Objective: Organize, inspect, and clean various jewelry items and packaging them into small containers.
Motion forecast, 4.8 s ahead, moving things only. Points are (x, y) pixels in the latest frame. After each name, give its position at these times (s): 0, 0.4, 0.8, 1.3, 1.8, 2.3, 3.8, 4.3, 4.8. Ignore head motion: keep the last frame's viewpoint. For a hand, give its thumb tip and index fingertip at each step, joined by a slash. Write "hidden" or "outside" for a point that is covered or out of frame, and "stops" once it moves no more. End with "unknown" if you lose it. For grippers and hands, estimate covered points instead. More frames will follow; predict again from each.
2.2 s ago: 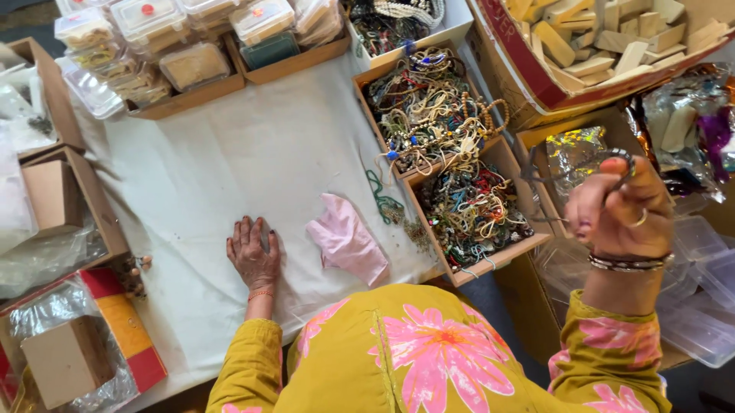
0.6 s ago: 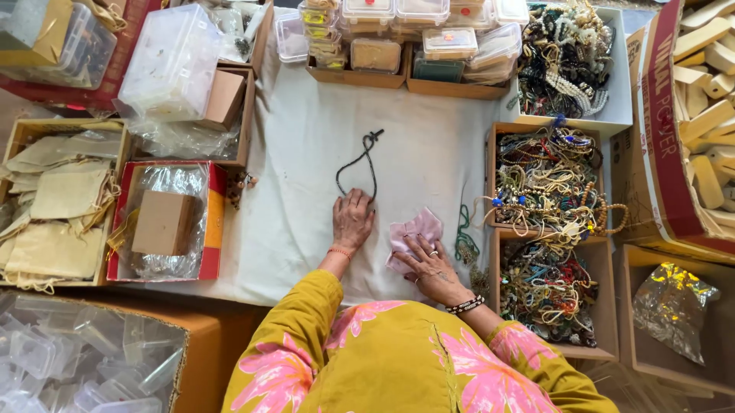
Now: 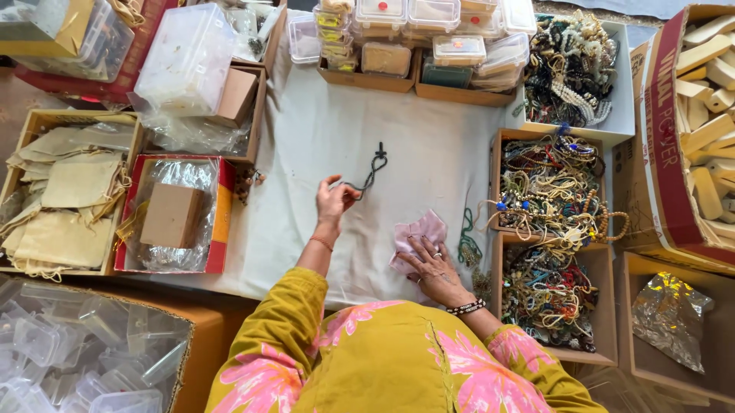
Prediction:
black beaded necklace: (367, 178) (346, 194) (350, 193) (352, 191) (373, 195) (371, 192) (361, 202) (380, 195) (363, 202)
pink cloth: (419, 239) (418, 241) (423, 255) (418, 254) (423, 260) (427, 245) (400, 182) (356, 211) (395, 176)
left hand: (346, 187)/(342, 177) (316, 221)/(311, 208) (335, 237)/(332, 217) (330, 234)/(330, 218) (333, 220)/(330, 213) (333, 214)/(331, 209) (330, 216)/(328, 213) (330, 216)/(328, 205) (329, 215)/(329, 212)
right hand: (411, 277)/(400, 254) (410, 278)/(402, 249) (398, 237)/(396, 225) (386, 193)/(370, 174) (410, 236)/(417, 216) (427, 244)/(431, 237) (414, 199)/(406, 177) (359, 222)/(335, 204) (407, 195)/(401, 174)

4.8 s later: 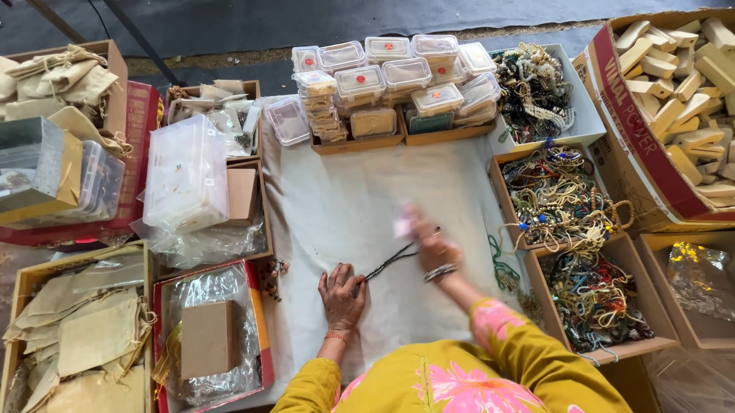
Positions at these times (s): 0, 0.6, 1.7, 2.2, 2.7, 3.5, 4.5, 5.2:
black beaded necklace: (393, 259) (398, 256) (414, 248) (395, 258) (403, 256) (403, 258) (424, 243) (424, 244)
pink cloth: (408, 224) (429, 222) (372, 261) (394, 241) (443, 228) (439, 231) (376, 260) (381, 246)
right hand: (425, 239)/(413, 220) (445, 234)/(428, 218) (398, 267)/(381, 255) (417, 253)/(400, 239) (461, 239)/(442, 223) (455, 237)/(442, 227) (396, 266)/(382, 257) (402, 256)/(391, 246)

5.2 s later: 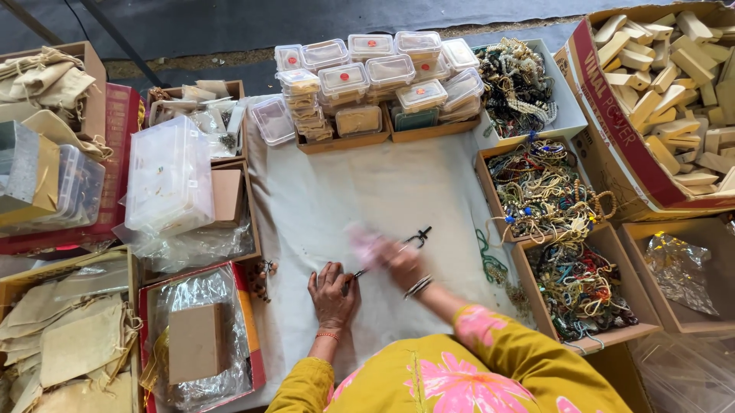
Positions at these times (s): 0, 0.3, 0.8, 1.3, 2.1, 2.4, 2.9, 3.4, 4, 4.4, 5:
black beaded necklace: (409, 242) (373, 263) (401, 250) (389, 258) (391, 258) (401, 251) (387, 261) (379, 263) (414, 247) (387, 261) (392, 261)
pink cloth: (366, 245) (379, 249) (354, 265) (428, 226) (430, 218) (353, 259) (410, 223) (404, 233) (367, 253) (397, 225) (422, 227)
right hand: (388, 255)/(376, 245) (404, 256)/(390, 245) (383, 273)/(363, 262) (443, 232)/(429, 221) (445, 232)/(436, 224) (369, 282)/(353, 272) (425, 239)/(416, 228) (428, 249)/(412, 238) (392, 263)/(377, 250) (414, 243)/(405, 234) (445, 243)/(430, 231)

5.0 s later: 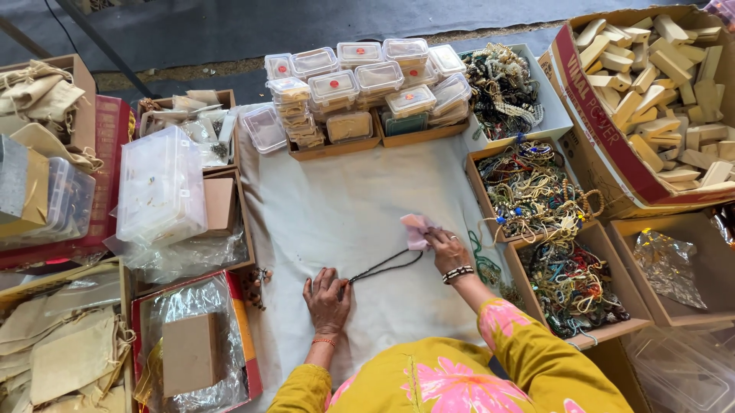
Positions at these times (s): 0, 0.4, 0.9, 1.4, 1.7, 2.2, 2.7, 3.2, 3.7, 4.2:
black beaded necklace: (387, 265) (391, 266) (415, 227) (403, 248) (403, 246) (407, 254) (389, 271) (389, 273) (409, 258) (411, 255)
pink cloth: (416, 231) (429, 260) (429, 266) (381, 249) (382, 258) (367, 277) (416, 227) (405, 244) (357, 277) (376, 254)
left hand: (348, 283)/(344, 284) (353, 277)/(353, 273) (424, 249)/(430, 246) (372, 304)/(375, 285) (369, 301)/(370, 284) (365, 295)/(359, 288) (364, 295)/(360, 285) (364, 290)/(362, 287) stops
right hand: (439, 246)/(424, 235) (444, 280)/(436, 271) (439, 283)/(438, 272) (397, 266)/(391, 259) (407, 269)/(392, 257) (385, 285)/(376, 277) (423, 244)/(421, 236) (424, 254)/(417, 248) (377, 290)/(370, 285) (388, 269)/(385, 262)

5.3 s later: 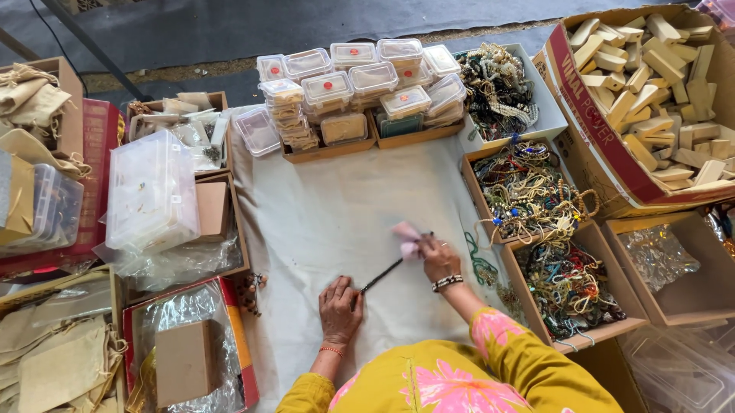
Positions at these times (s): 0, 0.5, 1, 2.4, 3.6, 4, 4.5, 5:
black beaded necklace: (388, 271) (412, 253) (411, 254) (387, 269) (391, 294) (375, 290) (393, 273) (385, 274)
pink cloth: (409, 240) (366, 267) (367, 253) (416, 249) (407, 260) (394, 278) (406, 245) (405, 269)
left hand: (360, 294)/(355, 294) (360, 294)/(355, 295) (361, 293)/(356, 292) (358, 291)/(355, 289) (365, 310)/(360, 301) (342, 294)/(340, 285) (370, 298)/(374, 277) (360, 288)/(359, 277)
right hand: (424, 251)/(416, 242) (390, 275)/(379, 266) (378, 268)/(376, 261) (431, 266)/(426, 254) (419, 267)/(406, 255) (413, 281)/(402, 272) (423, 251)/(410, 247) (421, 278)/(403, 266)

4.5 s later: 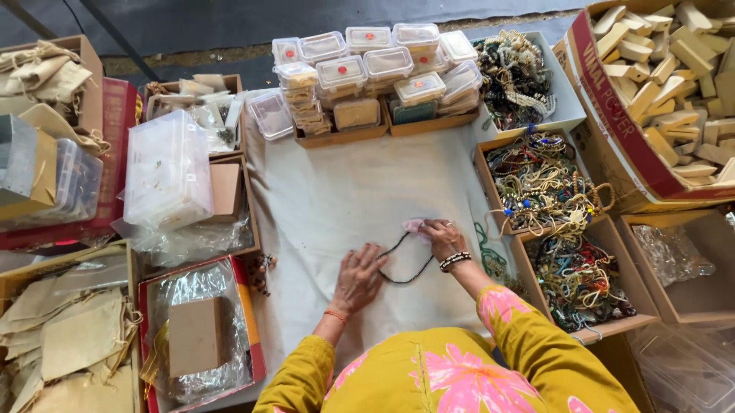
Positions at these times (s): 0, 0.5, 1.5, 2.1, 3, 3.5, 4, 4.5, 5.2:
black beaded necklace: (403, 255) (395, 255) (408, 245) (399, 249) (406, 245) (394, 252) (414, 240) (399, 249) (437, 222)
pink cloth: (417, 227) (415, 251) (441, 216) (426, 222) (442, 217) (411, 236) (382, 252) (425, 241) (429, 253)
left hand: (379, 277)/(384, 257) (369, 268)/(369, 256) (369, 270)/(363, 272) (368, 270)/(363, 272) (367, 271)/(362, 273) (366, 271)/(361, 272) (366, 269)/(365, 261) (365, 269)/(363, 264) (435, 209)/(436, 207)
right hand: (434, 234)/(421, 229) (431, 260)/(413, 248) (451, 222)/(446, 211) (442, 231)/(432, 219) (450, 224)/(446, 214) (424, 250)/(405, 236) (413, 263)/(391, 250) (449, 255)/(433, 241) (446, 272)/(432, 257)

